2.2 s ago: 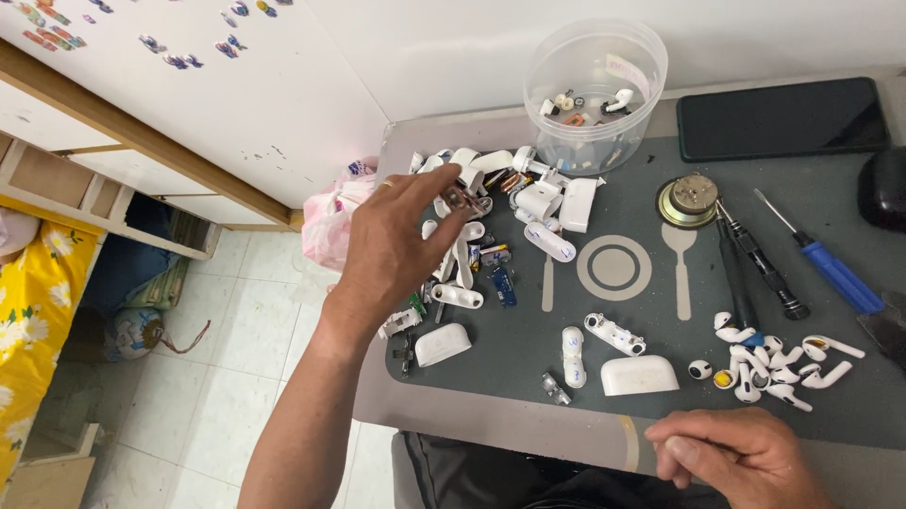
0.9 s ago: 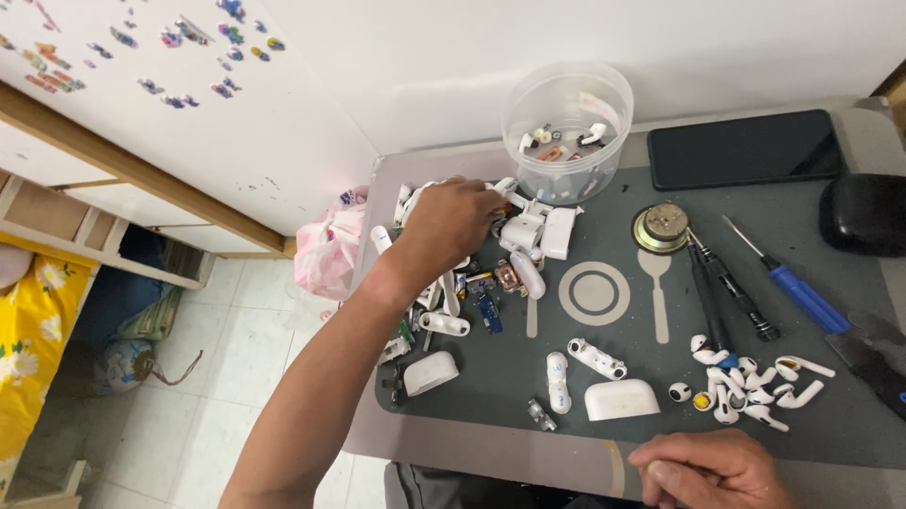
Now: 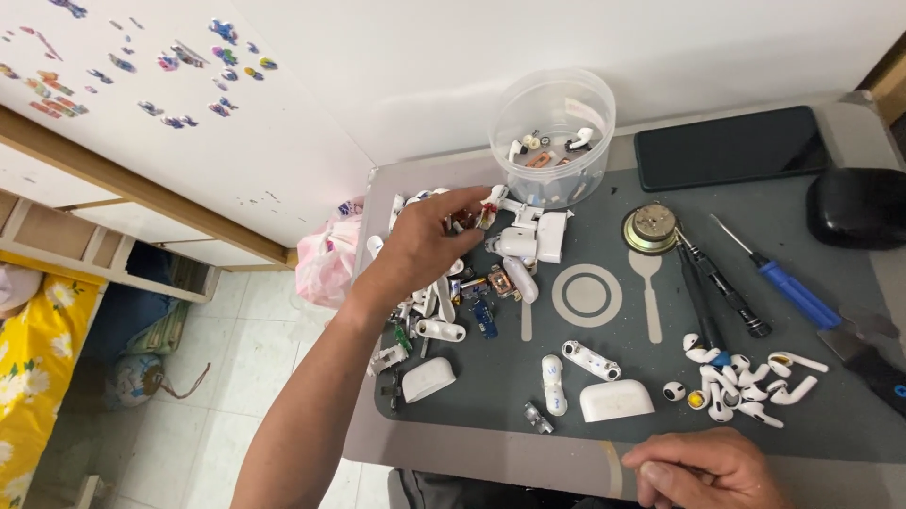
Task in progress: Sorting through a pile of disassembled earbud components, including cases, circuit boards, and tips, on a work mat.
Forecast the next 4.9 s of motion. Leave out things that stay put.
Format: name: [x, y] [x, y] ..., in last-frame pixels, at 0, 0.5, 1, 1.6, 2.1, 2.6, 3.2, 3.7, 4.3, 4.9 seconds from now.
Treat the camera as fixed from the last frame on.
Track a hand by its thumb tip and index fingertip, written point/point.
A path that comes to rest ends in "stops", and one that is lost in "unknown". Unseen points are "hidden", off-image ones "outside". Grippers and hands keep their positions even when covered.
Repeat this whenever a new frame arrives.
copper coil with yellow battery: [476, 216] [464, 214] [483, 216] [503, 219] stops
white molded case interior: hidden hidden hidden hidden hidden hidden [417, 290] [399, 300] [387, 305] [388, 314]
left hand: [479, 232]/[491, 194] [463, 224]/[468, 180] [493, 205]/[504, 189] [444, 301]/[442, 260] [441, 298]/[438, 265] [449, 293]/[427, 257] [404, 282]/[401, 253] [390, 289]/[394, 264] [380, 294]/[386, 270] [379, 301]/[386, 277]

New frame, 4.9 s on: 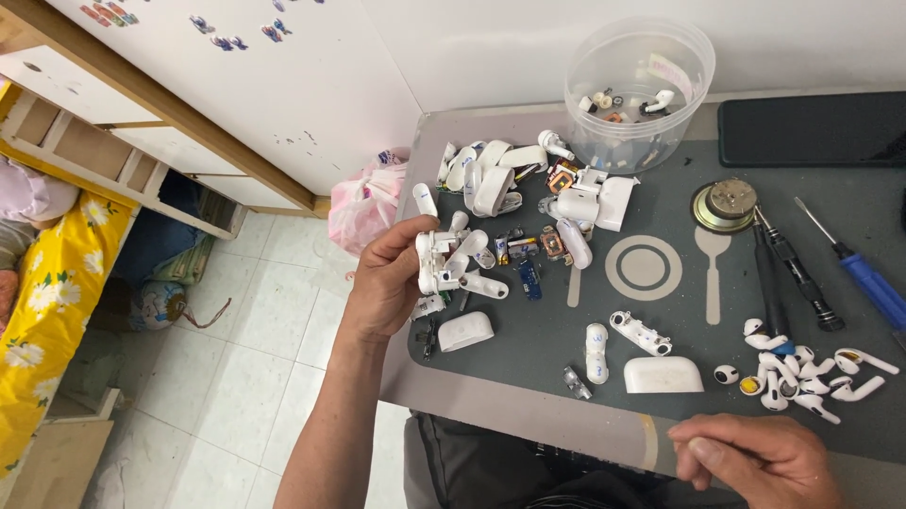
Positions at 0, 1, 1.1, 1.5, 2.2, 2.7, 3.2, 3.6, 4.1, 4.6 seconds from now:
white molded case interior: [430, 262] [437, 235] [434, 246] [433, 264] [467, 204] [476, 219] [467, 227] stops
white rectangular plastic bracket: [429, 305] [429, 305] [429, 305] [429, 305] [429, 305] [429, 305] [429, 305] [420, 307] [414, 318] [410, 309]
left hand: [426, 245]/[435, 222] [422, 227]/[435, 215] [426, 230]/[437, 219] [424, 247]/[439, 234] [456, 191]/[468, 179] [466, 200]/[477, 195] [405, 244]/[412, 235] [413, 321]/[411, 300] [399, 318]/[397, 293] [384, 334]/[383, 320]
right hand: [695, 443]/[671, 433] [694, 446]/[671, 437] [694, 449]/[671, 438] [693, 450]/[671, 438] [695, 448]/[673, 435] [693, 451]/[669, 440] [698, 456]/[673, 439] [711, 454]/[684, 432] [729, 458]/[698, 430] [731, 452]/[700, 431]

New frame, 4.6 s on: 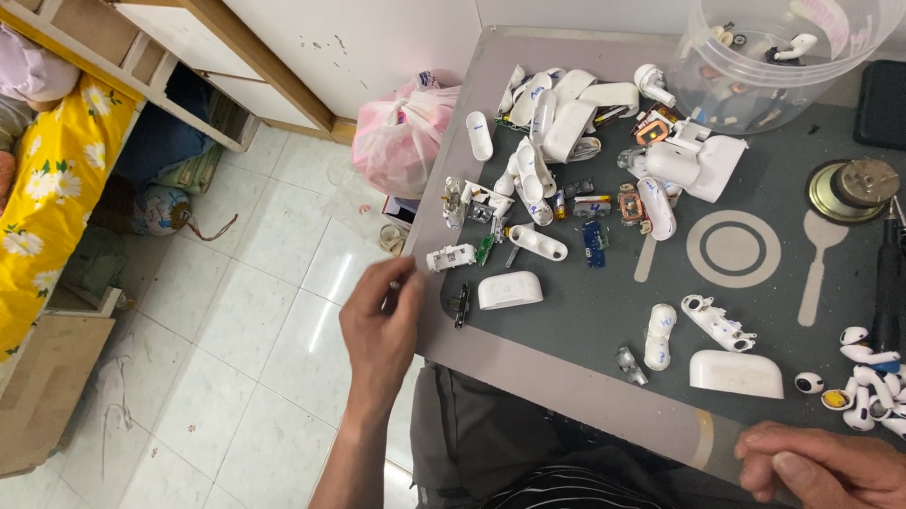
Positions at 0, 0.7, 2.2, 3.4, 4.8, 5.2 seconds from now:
left hand: [421, 282]/[420, 266] [461, 306]/[448, 289] [477, 257]/[484, 248] [489, 255]/[492, 248] [603, 140]/[597, 128] [586, 129]/[584, 139]
right hand: [782, 460]/[747, 432] [772, 464]/[741, 437] [760, 467]/[733, 430] [753, 460]/[730, 437] [754, 465]/[721, 440] [754, 465]/[723, 443]

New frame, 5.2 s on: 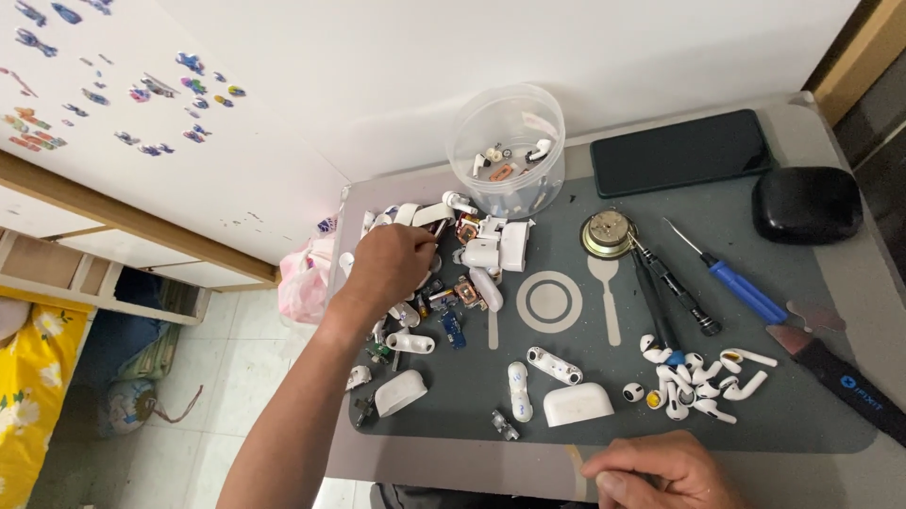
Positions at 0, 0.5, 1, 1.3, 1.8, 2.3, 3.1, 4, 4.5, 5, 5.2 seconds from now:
dark battery with white end caps: [440, 229] [444, 228] [401, 214] [433, 288] [564, 315] [548, 301] [551, 310] [589, 328] stops
white oval insert with blue writing: [520, 392] [520, 392] [520, 392] [520, 392] [520, 392] [520, 392] [520, 392] [520, 392] [522, 389] [517, 370] [515, 369]
left hand: [425, 243]/[432, 248] [440, 233]/[428, 236] [410, 226]/[417, 208] [445, 308]/[452, 271] [570, 332]/[587, 300] [559, 319]/[564, 282] [569, 318]/[575, 294] [497, 432]/[485, 386] [525, 416]/[520, 361] [508, 420]/[496, 383] [506, 431]/[494, 421]
right hand: [606, 477]/[582, 466] [606, 477]/[584, 467] [606, 475]/[587, 474] [595, 491]/[585, 497] [602, 481]/[586, 481] [601, 481]/[583, 485] [602, 478]/[583, 479] [590, 474]/[573, 474] [597, 471]/[576, 464] stops

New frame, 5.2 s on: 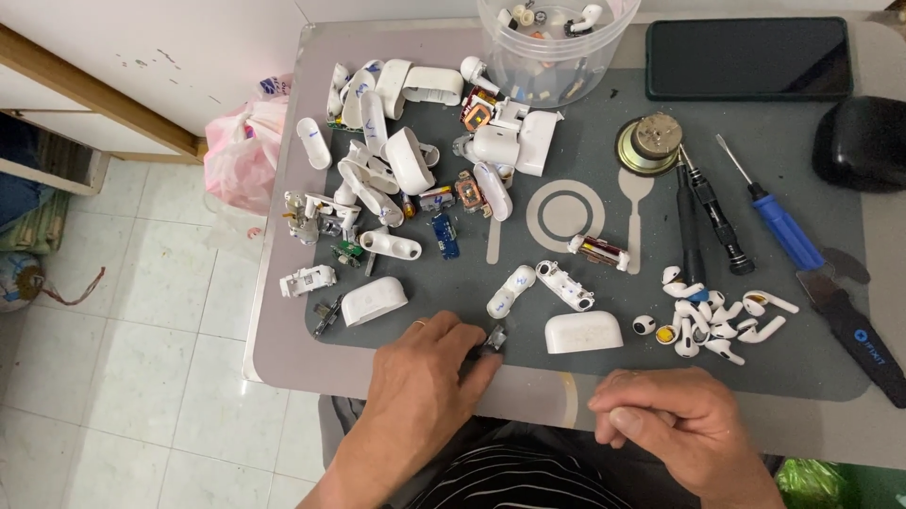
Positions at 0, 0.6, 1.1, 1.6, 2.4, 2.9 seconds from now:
white earbud tray with two sockets: [565, 284] [565, 284] [565, 284] [560, 285] [573, 288] [590, 292]
left hand: [492, 357]/[479, 345] [516, 334]/[493, 299] [519, 335]/[508, 320] [523, 337]/[506, 313] [510, 335]/[493, 312] [508, 333]/[494, 317]
right hand: [614, 411]/[589, 403] [559, 502]/outside outside [577, 307]/[585, 283] [605, 299]/[593, 277] [625, 297]/[606, 282]

